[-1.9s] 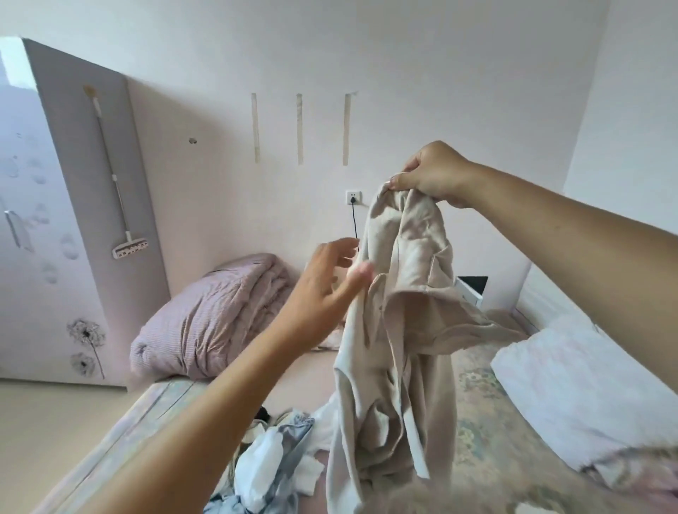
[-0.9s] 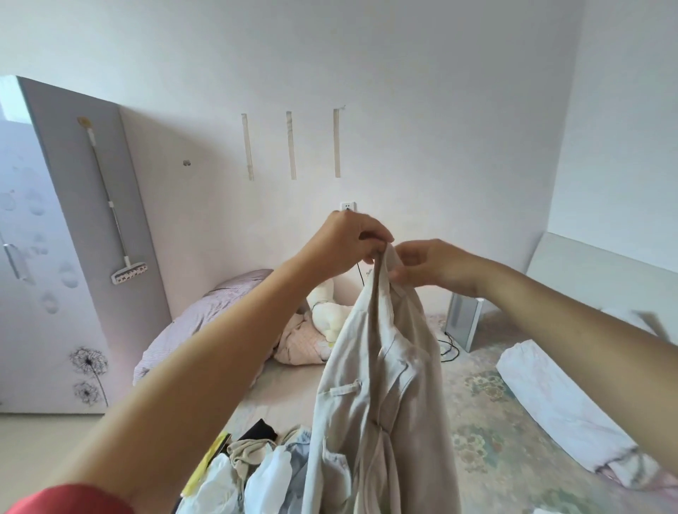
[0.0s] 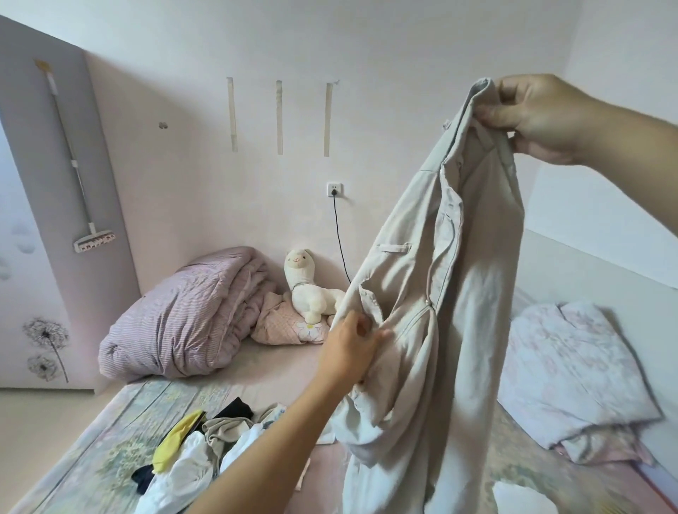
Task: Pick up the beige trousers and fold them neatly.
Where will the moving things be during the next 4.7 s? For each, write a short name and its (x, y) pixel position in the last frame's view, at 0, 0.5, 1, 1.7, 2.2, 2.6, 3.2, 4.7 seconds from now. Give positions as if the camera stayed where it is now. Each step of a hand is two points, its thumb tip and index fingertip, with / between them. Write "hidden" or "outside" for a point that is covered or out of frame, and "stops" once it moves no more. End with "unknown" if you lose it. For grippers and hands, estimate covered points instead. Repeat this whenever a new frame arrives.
beige trousers: (434, 329) (473, 349) (465, 392) (436, 447) (421, 443) (417, 484) outside outside
left hand: (388, 323)/(376, 332) (397, 366)/(391, 374) (352, 248)/(348, 235) (345, 302)/(333, 302) (327, 287)/(325, 282) (337, 358)/(342, 360) (352, 431)/(355, 429) (393, 492)/(391, 487)
right hand: (471, 111)/(467, 109) (519, 118)/(526, 122) (618, 207)/(617, 212) (596, 301)/(597, 314) (576, 289)/(580, 296) (506, 354)/(514, 358) (463, 424)/(470, 427) (403, 474)/(398, 475)

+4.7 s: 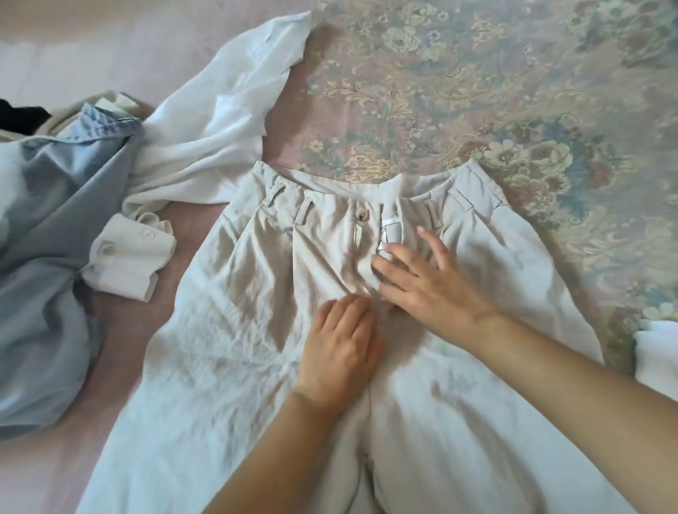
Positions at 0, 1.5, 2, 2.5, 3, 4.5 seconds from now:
beige trousers: (366, 392) (355, 384) (362, 387) (367, 409) (373, 470) outside
left hand: (374, 323)/(371, 310) (363, 338)/(371, 328) (344, 203)/(347, 187) (375, 240)/(379, 261) (391, 273)/(403, 305) (439, 323)/(458, 337)
right hand: (410, 285)/(397, 284) (398, 219)/(389, 213) (402, 221)/(405, 202) (412, 254)/(406, 265) (422, 297)/(412, 307) (444, 333)/(451, 333)

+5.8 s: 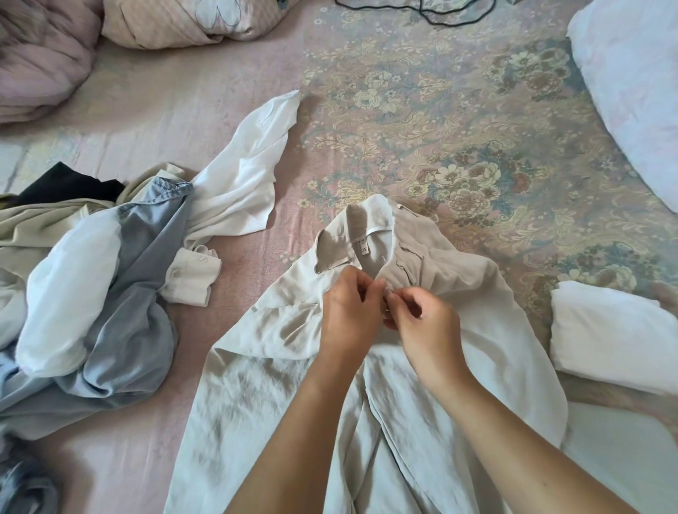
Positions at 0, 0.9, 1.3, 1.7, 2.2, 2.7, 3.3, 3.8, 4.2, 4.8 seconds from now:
beige trousers: (369, 403) (366, 387) (375, 359) (374, 359) (365, 351) hidden hidden hidden hidden hidden
left hand: (377, 279)/(370, 291) (344, 278)/(340, 277) (347, 251)/(354, 234) (337, 262)/(343, 246) (226, 207)/(223, 201) unknown
right hand: (390, 292)/(385, 303) (412, 270)/(406, 270) (422, 218)/(427, 199) (412, 229)/(421, 217) (497, 195)/(492, 196) unknown

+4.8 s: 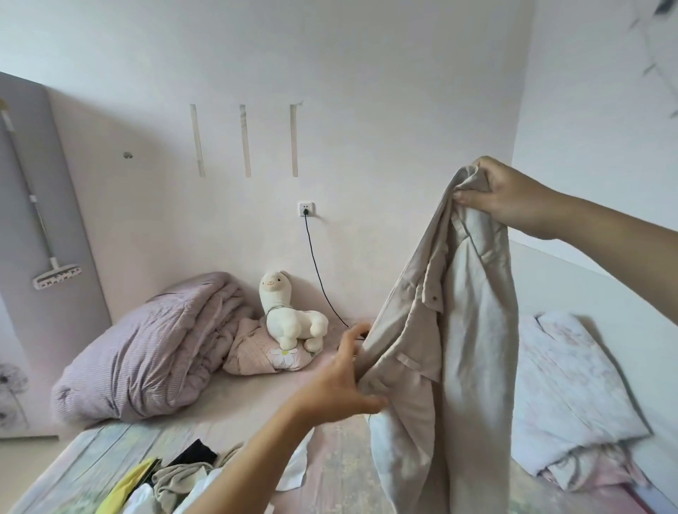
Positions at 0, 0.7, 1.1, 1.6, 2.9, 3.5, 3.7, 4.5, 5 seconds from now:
beige trousers: (450, 371) (438, 378) (391, 439) (363, 497) (361, 489) outside outside outside outside
left hand: (387, 401)/(377, 336) (271, 190)/(263, 155) (306, 305)/(306, 308) (311, 379)/(310, 381) (344, 478)/(341, 465) outside outside outside outside
right hand: (451, 194)/(458, 189) (578, 127)/(557, 145) (451, 297)/(470, 303) (404, 373)/(409, 376) (377, 481)/(382, 464) outside outside outside outside

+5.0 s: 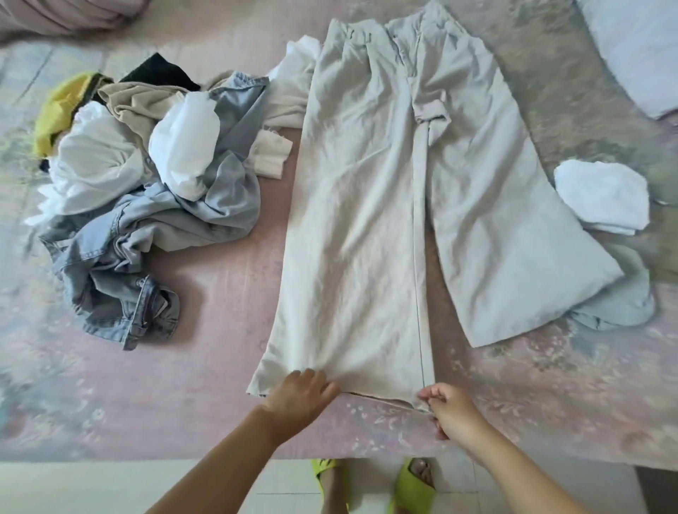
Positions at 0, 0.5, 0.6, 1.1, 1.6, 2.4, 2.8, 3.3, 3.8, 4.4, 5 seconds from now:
beige trousers: (415, 196) (418, 220) (420, 218) (420, 176) (420, 165) (406, 161) (413, 173) (413, 180) (422, 167) (450, 162) (455, 145)
left hand: (302, 401)/(322, 394) (276, 442)/(286, 405) (274, 424)/(282, 414) (293, 199)/(288, 197) (289, 237)/(282, 251) (249, 220)/(253, 220) (247, 251)/(248, 259) (360, 298)/(365, 267) (440, 336)/(445, 296) (496, 304)/(509, 278) (518, 274)/(519, 243)
right hand: (435, 400)/(419, 403) (446, 430)/(430, 413) (443, 437)/(438, 423) (436, 207)/(445, 206) (421, 254)/(427, 270) (408, 265)/(409, 255) (392, 291)/(388, 283) (378, 295)/(373, 266) (489, 297)/(487, 266) (588, 261)/(588, 250) (606, 221)/(602, 225)

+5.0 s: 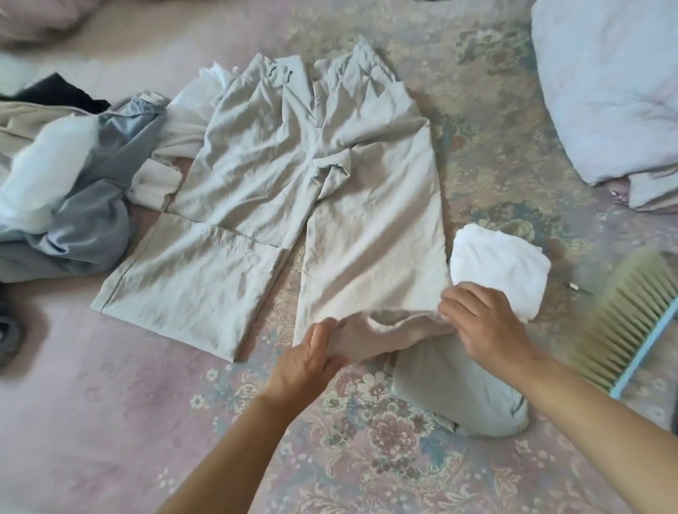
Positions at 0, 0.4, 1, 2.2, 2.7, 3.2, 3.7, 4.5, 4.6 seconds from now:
beige trousers: (312, 201) (314, 223) (313, 224) (310, 203) (310, 203) (308, 200) (303, 210) (263, 202) (240, 196)
left hand: (344, 361)/(340, 328) (389, 496)/(400, 455) (363, 408)/(363, 407) (322, 243)/(317, 239) (318, 241)/(310, 218) (364, 337)/(384, 296) (348, 361)/(370, 313) (269, 254)/(281, 236) (187, 249)/(214, 241)
right hand: (449, 314)/(444, 319) (619, 490)/(554, 460) (517, 362)/(502, 362) (449, 238)/(458, 245) (463, 246)/(475, 245) (452, 258)/(468, 267) (453, 295)/(470, 303) (260, 249)/(266, 233) (182, 245)/(192, 229)

